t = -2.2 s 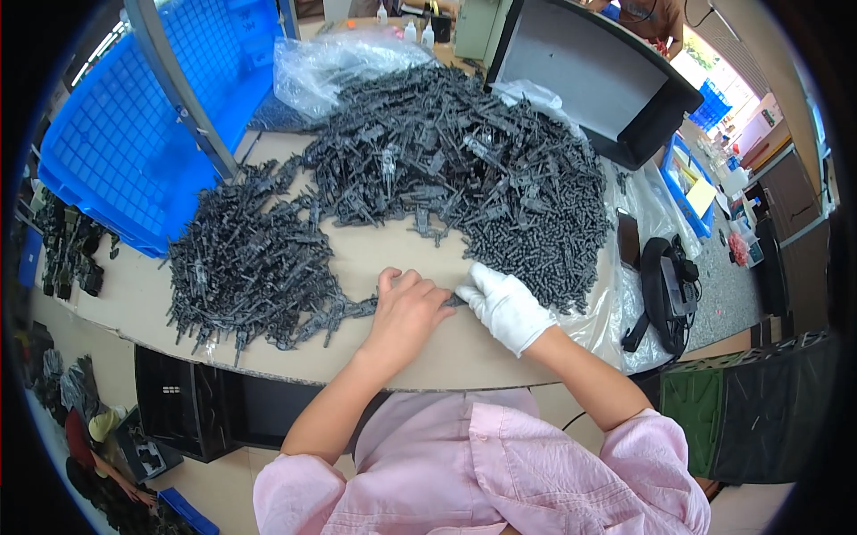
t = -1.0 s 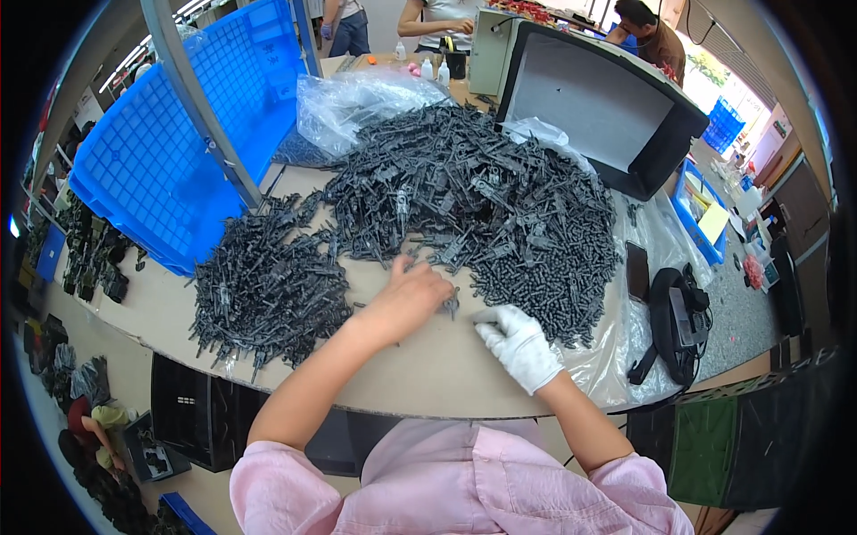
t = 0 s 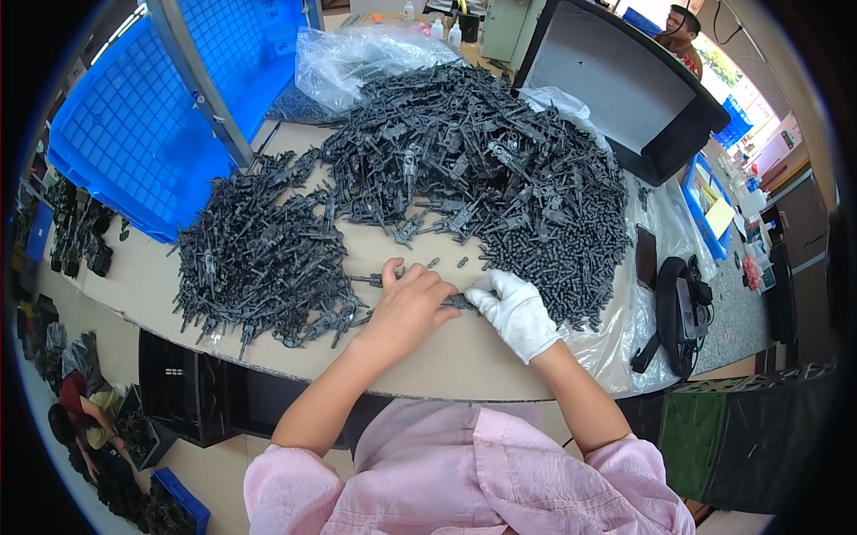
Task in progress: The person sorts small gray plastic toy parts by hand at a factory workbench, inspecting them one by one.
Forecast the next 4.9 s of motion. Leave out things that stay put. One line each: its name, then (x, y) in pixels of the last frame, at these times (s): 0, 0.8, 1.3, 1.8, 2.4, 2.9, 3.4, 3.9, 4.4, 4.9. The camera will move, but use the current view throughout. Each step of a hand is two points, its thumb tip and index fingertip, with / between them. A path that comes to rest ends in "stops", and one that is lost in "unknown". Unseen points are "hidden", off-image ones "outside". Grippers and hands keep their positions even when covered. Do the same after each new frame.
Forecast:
gray plastic toy gun part: (407, 231) (407, 231) (416, 228) (418, 256) (473, 298) (474, 319) (448, 309) (410, 296) hidden hidden
gray plastic toy gun part: hidden hidden hidden hidden hidden hidden hidden (470, 216) (472, 296) (488, 305)
left hand: (452, 314)/(451, 294) (386, 242)/(398, 228) (430, 264)/(436, 234) (427, 269)/(426, 245) (458, 310)/(466, 291) (469, 331)/(467, 313) (440, 322)/(439, 302) (462, 228)/(449, 204) (452, 311)/(448, 285) (472, 320)/(463, 312)
right hand: (472, 297)/(481, 289) (443, 276)/(437, 269) (507, 306)/(494, 300) (499, 332)/(495, 320) (505, 306)/(500, 308) (495, 310)/(502, 310) (494, 302)/(498, 295) (463, 278)/(464, 273) (492, 297)/(484, 263) (484, 304)/(465, 295)

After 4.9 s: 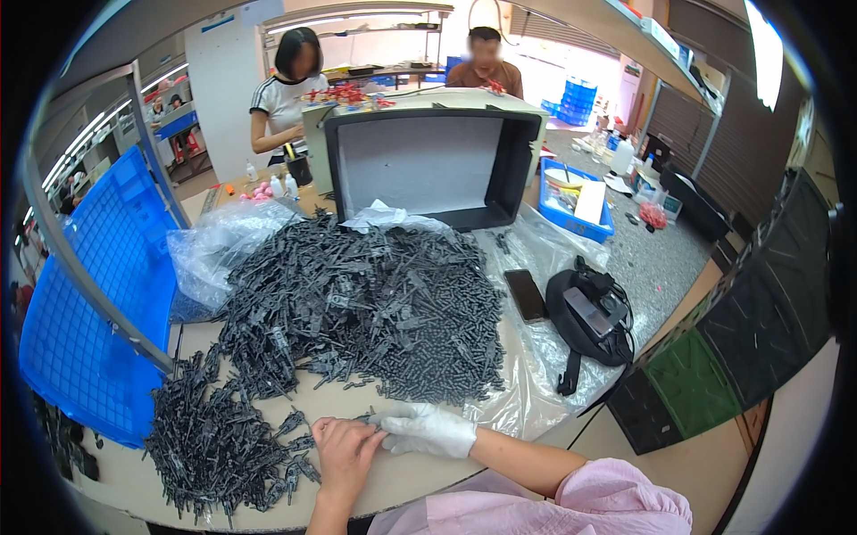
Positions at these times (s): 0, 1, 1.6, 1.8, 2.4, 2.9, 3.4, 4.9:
gray plastic toy gun part: (371, 427) (353, 430) (325, 421) (325, 421) hidden hidden hidden hidden
gray plastic toy gun part: hidden hidden hidden (312, 365) (374, 424) (375, 438) (386, 434) (350, 442)
left hand: (385, 436)/(373, 434) (381, 436)/(371, 421) (326, 402)/(317, 379) (321, 379)/(319, 361) (383, 433)/(377, 421) (386, 443)/(373, 437) (386, 442)/(376, 427) (317, 384)/(314, 377)
right hand: (386, 421)/(373, 419) (379, 424)/(387, 417) (367, 380)/(366, 379) (364, 403)/(364, 396) (393, 417)/(400, 420) (385, 426)/(382, 428) (394, 417)/(401, 417) (356, 395)/(354, 392)

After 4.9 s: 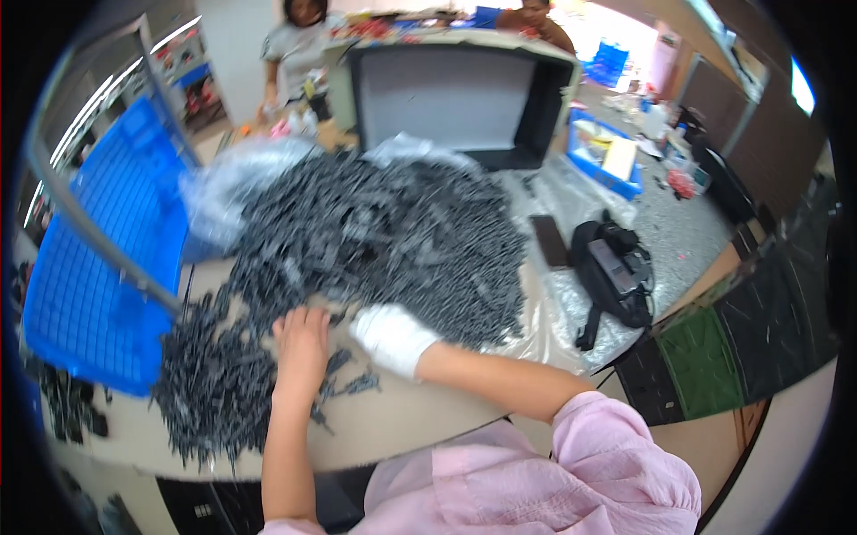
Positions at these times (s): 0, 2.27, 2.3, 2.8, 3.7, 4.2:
gray plastic toy gun part: (321, 313) (377, 384) (386, 391) (381, 392) (340, 376) (340, 376)
left hand: (327, 322)/(325, 315) (396, 391)/(385, 375) (401, 395)/(391, 380) (403, 400)/(391, 384) (358, 344)/(345, 325) (348, 319)/(342, 312)
right hand: (368, 335)/(366, 332) (410, 351)/(414, 357) (412, 355)/(417, 361) (409, 375)/(418, 372) (410, 334)/(410, 330) (404, 330)/(401, 328)

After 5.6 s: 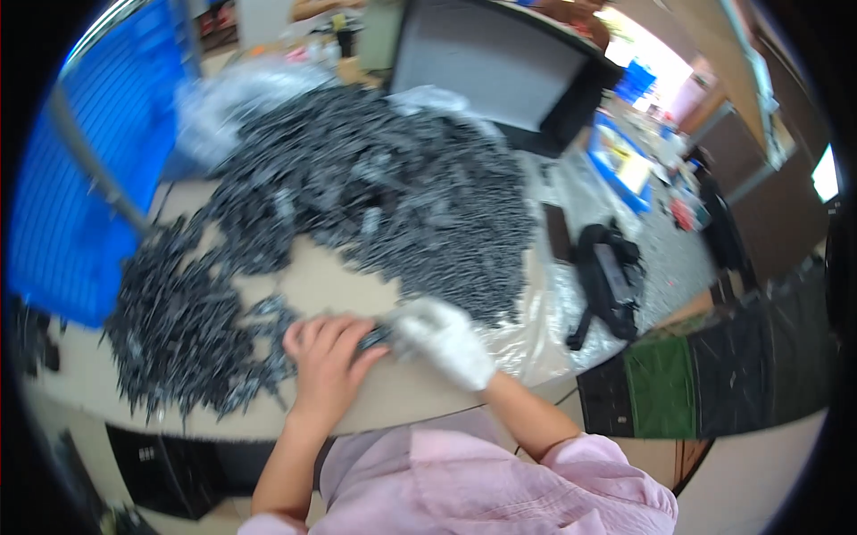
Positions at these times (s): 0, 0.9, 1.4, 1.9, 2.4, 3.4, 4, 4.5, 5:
gray plastic toy gun part: (372, 338) (375, 340) (332, 330) (326, 331) (326, 331) (326, 331) (326, 331) hidden hidden
gray plastic toy gun part: hidden hidden hidden (253, 257) (289, 285) (388, 351) (381, 357) (323, 337) (286, 315)
left hand: (375, 353)/(364, 331) (375, 354)/(367, 334) (313, 338)/(311, 317) (240, 277)/(236, 254) (331, 320)/(324, 308) (397, 366)/(389, 342) (394, 368)/(387, 346) (333, 350)/(318, 336) (292, 333)/(277, 312)
right hand: (397, 324)/(390, 323) (382, 347)/(386, 337) (351, 486)/(347, 468) (576, 515)/(569, 510) (424, 322)/(422, 311) (415, 334)/(418, 336) (398, 353)/(401, 348) (401, 355)/(395, 336) (384, 364)/(376, 347)

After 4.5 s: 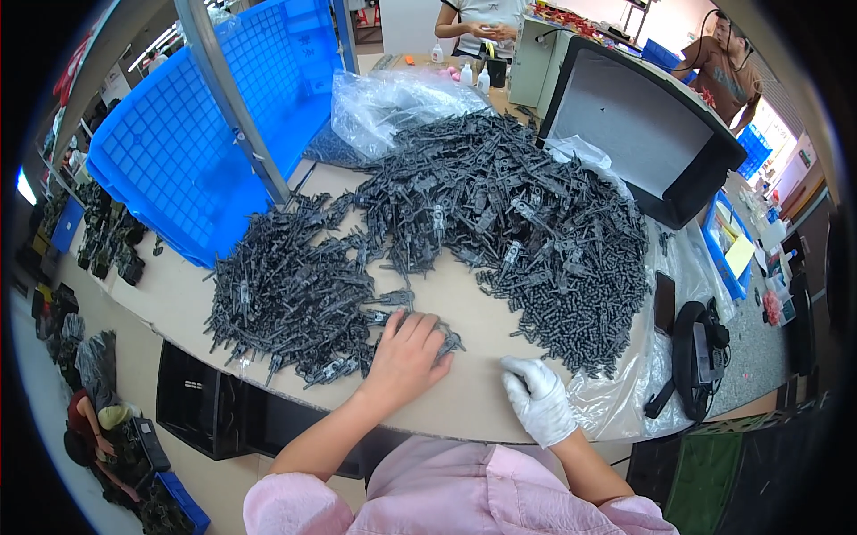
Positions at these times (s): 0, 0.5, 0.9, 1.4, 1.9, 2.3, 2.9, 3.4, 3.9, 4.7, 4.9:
gray plastic toy gun part: (446, 342) (417, 313) stops
left hand: (447, 357)/(439, 340) (413, 330)/(406, 307) (509, 386)/(510, 350) (483, 329)/(503, 339) (485, 331)/(499, 343) (481, 336)/(500, 345) (499, 336)/(518, 344) (499, 342)/(517, 347) (509, 337)/(526, 345) (501, 329)/(517, 342) (503, 329)/(520, 342)
right hand: (509, 380)/(510, 361) (490, 383)/(487, 366) (479, 366)/(467, 364) (486, 334)/(483, 345) (479, 330)/(485, 348) (484, 342)/(472, 353) (492, 346)/(479, 350) (480, 361)/(468, 364) (498, 346)/(480, 353) (485, 347)/(472, 352) (485, 348)/(471, 353)

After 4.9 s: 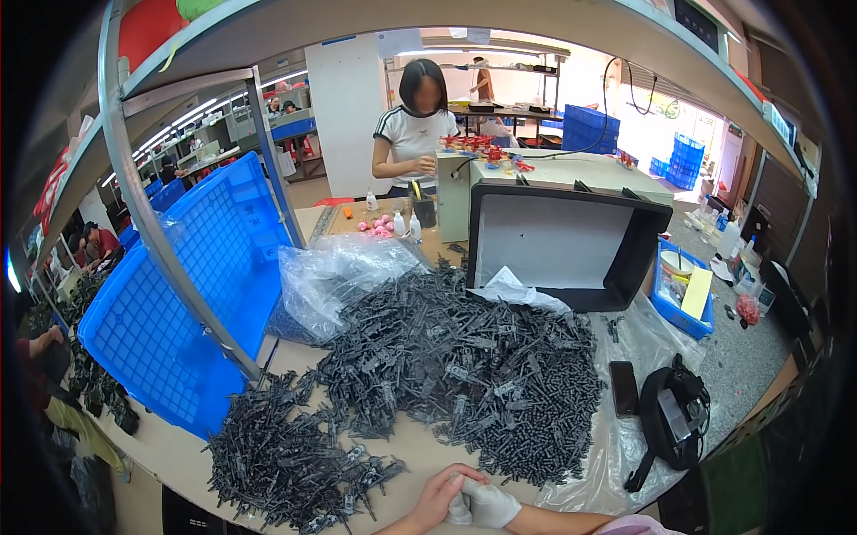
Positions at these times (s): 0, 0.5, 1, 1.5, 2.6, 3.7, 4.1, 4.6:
metal tweezers: (269, 356) (269, 356) (269, 356) (269, 356) (277, 349) (285, 308) (278, 326) (315, 337)
left hand: (459, 475)/(479, 478) (460, 482)/(480, 481) (467, 479)/(485, 480) (456, 469)/(469, 460) (272, 360)/(272, 355) (289, 311)/(297, 301) (283, 333)/(288, 324) (307, 342)/(309, 339)
right hand: (459, 481)/(448, 487) (451, 501)/(444, 495) (462, 488)/(451, 495) (462, 482)/(449, 492) (430, 507)/(421, 515) (429, 509)/(418, 516) (422, 510)/(413, 516) outside/(511, 532)

